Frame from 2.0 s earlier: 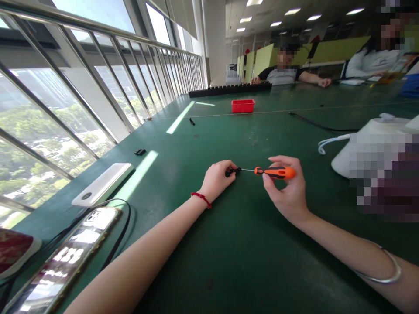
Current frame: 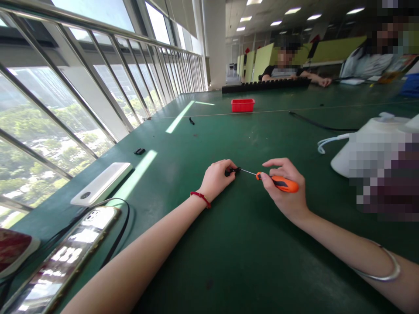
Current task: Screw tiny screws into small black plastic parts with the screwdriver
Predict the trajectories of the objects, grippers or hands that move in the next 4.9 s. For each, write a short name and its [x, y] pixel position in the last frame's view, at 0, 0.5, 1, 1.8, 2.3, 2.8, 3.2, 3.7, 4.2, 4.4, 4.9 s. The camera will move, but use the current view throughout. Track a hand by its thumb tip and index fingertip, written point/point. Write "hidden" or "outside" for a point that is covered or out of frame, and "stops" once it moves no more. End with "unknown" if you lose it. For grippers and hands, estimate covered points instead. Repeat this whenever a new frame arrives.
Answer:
right hand: [260, 175]/[266, 168] [258, 175]/[264, 172] [259, 175]/[264, 169] [259, 177]/[266, 167] [260, 177]/[266, 169] [260, 176]/[266, 167] [263, 174]/[273, 160] [262, 176]/[271, 162] [261, 177]/[269, 164] [261, 177]/[266, 169] [261, 175]/[270, 167]

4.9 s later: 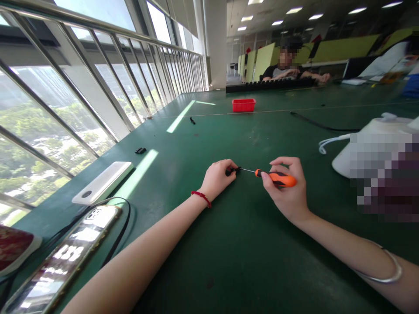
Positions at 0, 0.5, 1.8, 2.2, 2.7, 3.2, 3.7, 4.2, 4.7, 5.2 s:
orange and black screwdriver: [275, 177] [271, 150] [251, 136] stops
right hand: [262, 174]/[271, 167] [264, 147]/[274, 148] [249, 126]/[249, 131] [248, 129]/[250, 129] [247, 125]/[252, 129] [246, 124]/[253, 135] [247, 128]/[250, 130] [245, 126]/[251, 131] [244, 122]/[250, 132] [247, 126]/[250, 131]

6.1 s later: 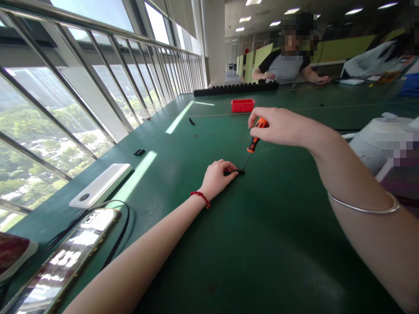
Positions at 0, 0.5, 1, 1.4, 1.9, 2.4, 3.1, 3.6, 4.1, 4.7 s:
orange and black screwdriver: [255, 139] [256, 139] [255, 146] [269, 140] [256, 167] [255, 170] [255, 169] [258, 168] stops
small black plastic part: [235, 172] [235, 172] [236, 171] [236, 170] [238, 170] [241, 170] [242, 170] [244, 170] [238, 172] [158, 154]
left hand: [236, 173]/[236, 172] [236, 174]/[236, 172] [236, 173]/[236, 173] [237, 174]/[237, 172] [240, 173]/[240, 171] [243, 172]/[243, 173] [243, 172]/[243, 172] [243, 174]/[243, 174] [241, 175]/[242, 176] [162, 154]/[159, 155]
right hand: [250, 130]/[252, 132] [246, 129]/[254, 136] [241, 146]/[251, 153] [253, 151]/[256, 151] [248, 173]/[248, 170] [248, 176]/[248, 173] [248, 176]/[247, 173] [250, 173]/[251, 170] stops

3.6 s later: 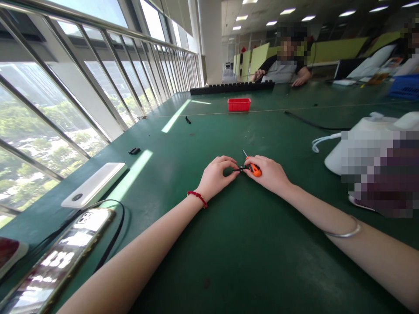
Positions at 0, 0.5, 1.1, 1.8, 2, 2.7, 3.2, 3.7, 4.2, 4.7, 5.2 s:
orange and black screwdriver: [253, 167] [253, 166] [254, 166] [253, 166] [253, 167] [253, 167] [253, 167] [252, 166] [255, 169] [274, 193] [275, 188]
small black plastic part: [239, 168] [234, 170] [154, 153] [149, 158] [150, 157] [149, 158] [148, 159] [227, 162] [233, 175] stops
left hand: [238, 172]/[238, 172] [236, 174]/[237, 174] [158, 153]/[154, 154] [148, 158]/[144, 157] [150, 157]/[145, 157] [151, 158]/[147, 158] [153, 159]/[148, 160] [226, 164]/[228, 163] [235, 177]/[238, 177] [232, 174]/[234, 174] [233, 174]/[236, 174]
right hand: [245, 171]/[246, 169] [244, 171]/[246, 168] [246, 171]/[246, 168] [246, 172]/[245, 169] [246, 172]/[245, 170] [246, 172]/[245, 169] [246, 172]/[245, 169] [246, 172]/[245, 168] [250, 173]/[250, 166] [260, 190]/[261, 191] [263, 185]/[265, 188]

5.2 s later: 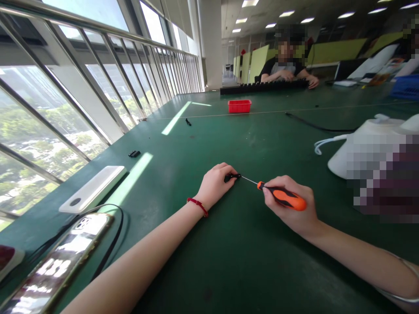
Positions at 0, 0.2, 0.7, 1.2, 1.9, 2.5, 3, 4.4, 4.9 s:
right hand: [266, 191]/[268, 194] [264, 190]/[266, 193] [265, 188]/[271, 176] [264, 189]/[274, 173] [262, 191]/[266, 184] stops

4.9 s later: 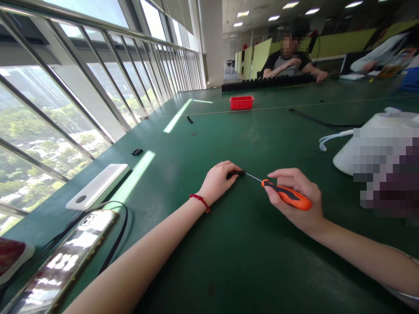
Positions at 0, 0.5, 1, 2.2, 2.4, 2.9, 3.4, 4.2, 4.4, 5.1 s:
orange and black screwdriver: [283, 192] [283, 190] [281, 186] [285, 192] [280, 179] [283, 184] [286, 192] [258, 147] [247, 145] [250, 150]
right hand: [265, 188]/[270, 179] [267, 188]/[272, 176] [268, 189]/[276, 173] [267, 186]/[273, 171] [269, 186]/[279, 168] [271, 186]/[278, 168] [270, 185]/[281, 166] [250, 143]/[260, 142] [238, 141]/[248, 142] [244, 148]/[249, 149]

